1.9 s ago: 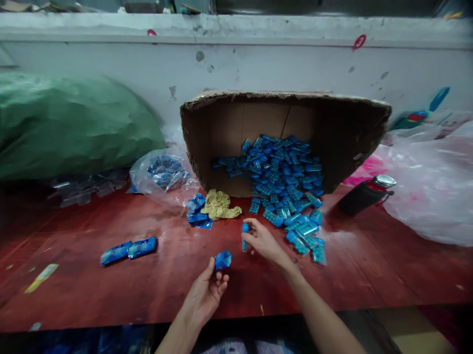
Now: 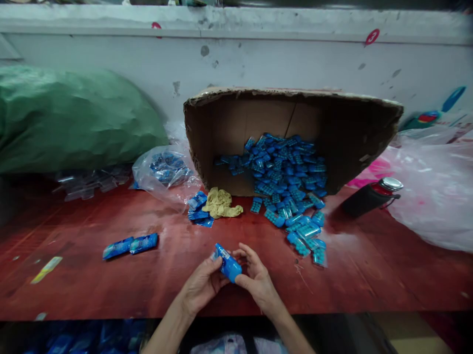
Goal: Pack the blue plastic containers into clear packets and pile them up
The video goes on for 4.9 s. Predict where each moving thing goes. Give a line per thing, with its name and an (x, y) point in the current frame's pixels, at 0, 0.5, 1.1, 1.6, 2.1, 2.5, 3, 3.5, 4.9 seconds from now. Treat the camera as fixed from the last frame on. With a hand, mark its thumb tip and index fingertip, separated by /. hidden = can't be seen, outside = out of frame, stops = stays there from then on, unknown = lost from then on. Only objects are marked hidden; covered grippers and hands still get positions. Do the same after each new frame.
blue printed plastic packet: (226, 263) (231, 266) (216, 262) (154, 255) stops
blue plastic container: (230, 266) (234, 271) (217, 265) (154, 258) stops
stack of flat blue packets: (200, 216) (200, 216) (200, 216) (200, 216) (196, 218) (195, 211) (216, 234) (227, 232) (226, 238)
left hand: (223, 257)/(228, 253) (232, 263)/(237, 261) (210, 255)/(218, 255) (193, 229)/(194, 223) (193, 224)/(201, 215) (188, 218)/(193, 211) (207, 239)/(207, 229) (225, 232)/(230, 224) unknown
right hand: (235, 277)/(239, 245) (236, 292)/(230, 249) (234, 277)/(231, 250) (218, 221)/(212, 216) (202, 218)/(199, 216) (203, 215)/(202, 218) (226, 242)/(223, 244) (235, 242)/(229, 240) (246, 248)/(244, 248)

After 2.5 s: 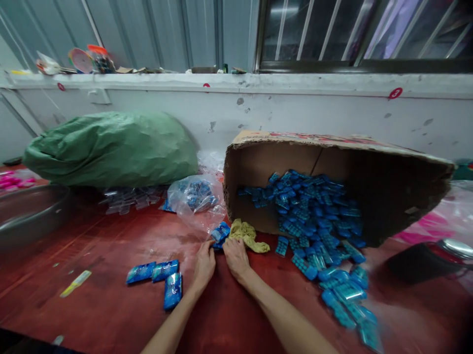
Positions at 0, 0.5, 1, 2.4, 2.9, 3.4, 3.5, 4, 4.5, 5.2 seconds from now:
stack of flat blue packets: (219, 243) (239, 275) (253, 275) (251, 282) stops
blue printed plastic packet: hidden hidden (253, 299) (259, 300) (267, 319) (259, 321) (257, 320) (254, 320) (250, 323) (247, 312)
left hand: (212, 250)/(217, 243) (230, 280)/(229, 266) (248, 274)/(253, 264) unknown
right hand: (226, 248)/(224, 252) (250, 287)/(246, 289) (263, 291)/(255, 286) (273, 301)/(270, 299) (278, 321)/(276, 315) (264, 314)/(264, 327) (264, 312)/(263, 327) (318, 296)/(317, 293) (308, 280)/(320, 274) (300, 289)/(295, 289)

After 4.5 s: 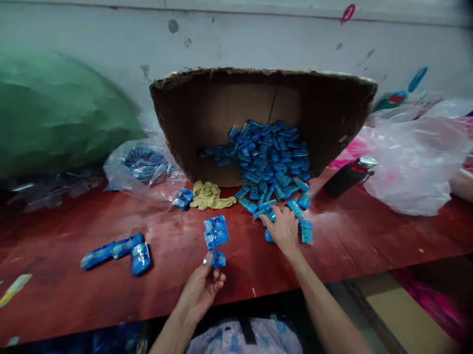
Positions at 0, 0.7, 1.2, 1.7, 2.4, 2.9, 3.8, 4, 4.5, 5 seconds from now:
blue printed plastic packet: (216, 260) (213, 254) (211, 254) (208, 256) (204, 254) (207, 256) (218, 260) (219, 261) (159, 249) (154, 239)
blue plastic container: hidden (246, 233) (235, 252) (233, 255) (230, 255) (227, 260) (222, 266) (223, 265) (159, 250) (154, 241)
left hand: (214, 257)/(215, 264) (212, 251)/(212, 256) (210, 251)/(211, 256) (206, 252)/(207, 256) (204, 251)/(206, 252) (203, 251)/(206, 251) (217, 261)/(223, 253) (219, 262)/(224, 257) (156, 257)/(168, 249) (208, 245)/(208, 235)
right hand: (264, 215)/(273, 208) (254, 223)/(252, 225) (237, 239)/(238, 241) (236, 248)/(238, 246) (232, 254)/(238, 250) (229, 258)/(234, 254) (225, 278)/(221, 240) (225, 277)/(218, 243) (226, 253)/(221, 244) (219, 225)/(218, 223)

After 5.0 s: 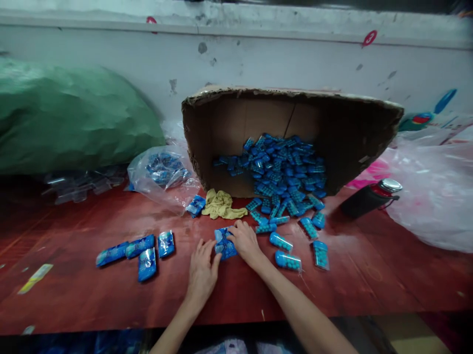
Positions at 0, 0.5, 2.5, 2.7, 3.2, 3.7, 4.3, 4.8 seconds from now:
blue printed plastic packet: (224, 238) (225, 242) (236, 260) (239, 267) (231, 269) (227, 264) (222, 266) (216, 265)
blue plastic container: (321, 255) (321, 255) (321, 255) (321, 255) (314, 246) (266, 268) (244, 260) (239, 270)
blue plastic container: (287, 261) (287, 261) (287, 261) (287, 261) (287, 261) (269, 256) (262, 245) (262, 245)
left hand: (218, 255)/(218, 245) (217, 253)/(209, 239) (246, 266)/(240, 270) (248, 262)/(242, 273) (230, 262)/(230, 273) (222, 262)/(222, 271) (220, 261)/(221, 270) (216, 258)/(219, 265)
right hand: (229, 236)/(228, 233) (238, 239)/(233, 239) (240, 261)/(238, 268) (245, 261)/(243, 273) (308, 245)/(314, 239) (270, 252)/(266, 243) (251, 256)/(257, 256) (242, 271)/(250, 269)

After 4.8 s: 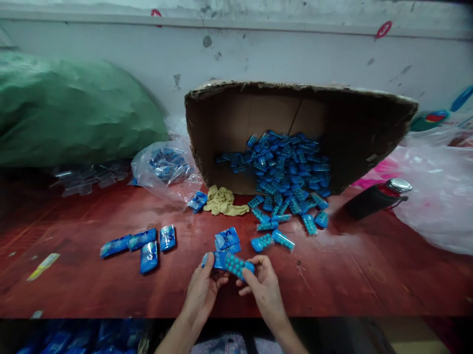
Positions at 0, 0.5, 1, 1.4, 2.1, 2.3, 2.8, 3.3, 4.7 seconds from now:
blue printed plastic packet: (217, 261) (216, 258) (225, 264) (230, 270) (226, 266) (224, 267) (226, 266) (215, 263) (172, 248)
blue plastic container: (239, 266) (231, 264) (230, 272) (234, 274) (229, 272) (227, 274) (230, 271) (220, 266) (172, 248)
left hand: (216, 253)/(219, 260) (222, 254)/(224, 258) (227, 264)/(235, 258) (233, 269)/(237, 266) (229, 265)/(236, 263) (228, 270)/(235, 264) (231, 265)/(239, 265) (218, 266)/(226, 264) (220, 248)/(221, 242)
right hand: (242, 267)/(250, 265) (235, 273)/(239, 266) (234, 287)/(235, 247) (239, 278)/(235, 253) (232, 282)/(235, 260) (231, 290)/(236, 250) (236, 278)/(232, 257) (228, 282)/(224, 258) (232, 245)/(230, 243)

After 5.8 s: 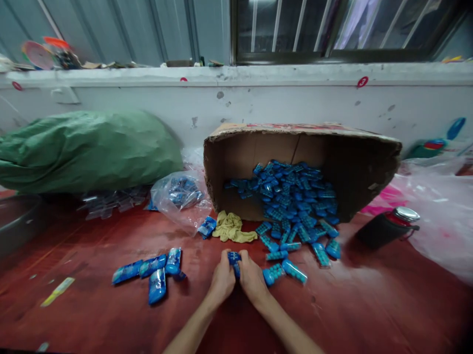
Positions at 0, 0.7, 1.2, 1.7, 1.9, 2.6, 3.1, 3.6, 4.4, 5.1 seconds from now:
stack of flat blue packets: (234, 263) (238, 276) stops
blue plastic container: (273, 273) (273, 273) (273, 273) (273, 273) (273, 273) (273, 273) (273, 273) (273, 273) (268, 293) (256, 300)
crumpled yellow cloth: (231, 227) (231, 227) (230, 222) (230, 227) (228, 230) (228, 236) stops
blue printed plastic packet: hidden hidden hidden hidden hidden (231, 292) (235, 295) (237, 304) (232, 294) (230, 297)
left hand: (232, 266)/(234, 254) (230, 258)/(229, 244) (220, 225)/(227, 226) (226, 238)/(227, 233) (223, 237)/(227, 233) (236, 288)/(237, 293) (238, 286)/(236, 294) (240, 295)/(237, 303) (230, 286)/(231, 303) (229, 285)/(230, 298)
right hand: (241, 262)/(237, 261) (245, 258)/(240, 247) (228, 234)/(224, 235) (227, 249)/(222, 255) (233, 261)/(230, 259) (243, 293)/(239, 278) (244, 292)/(243, 303) (242, 297)/(244, 305) (267, 289)/(266, 282) (258, 306)/(252, 297)

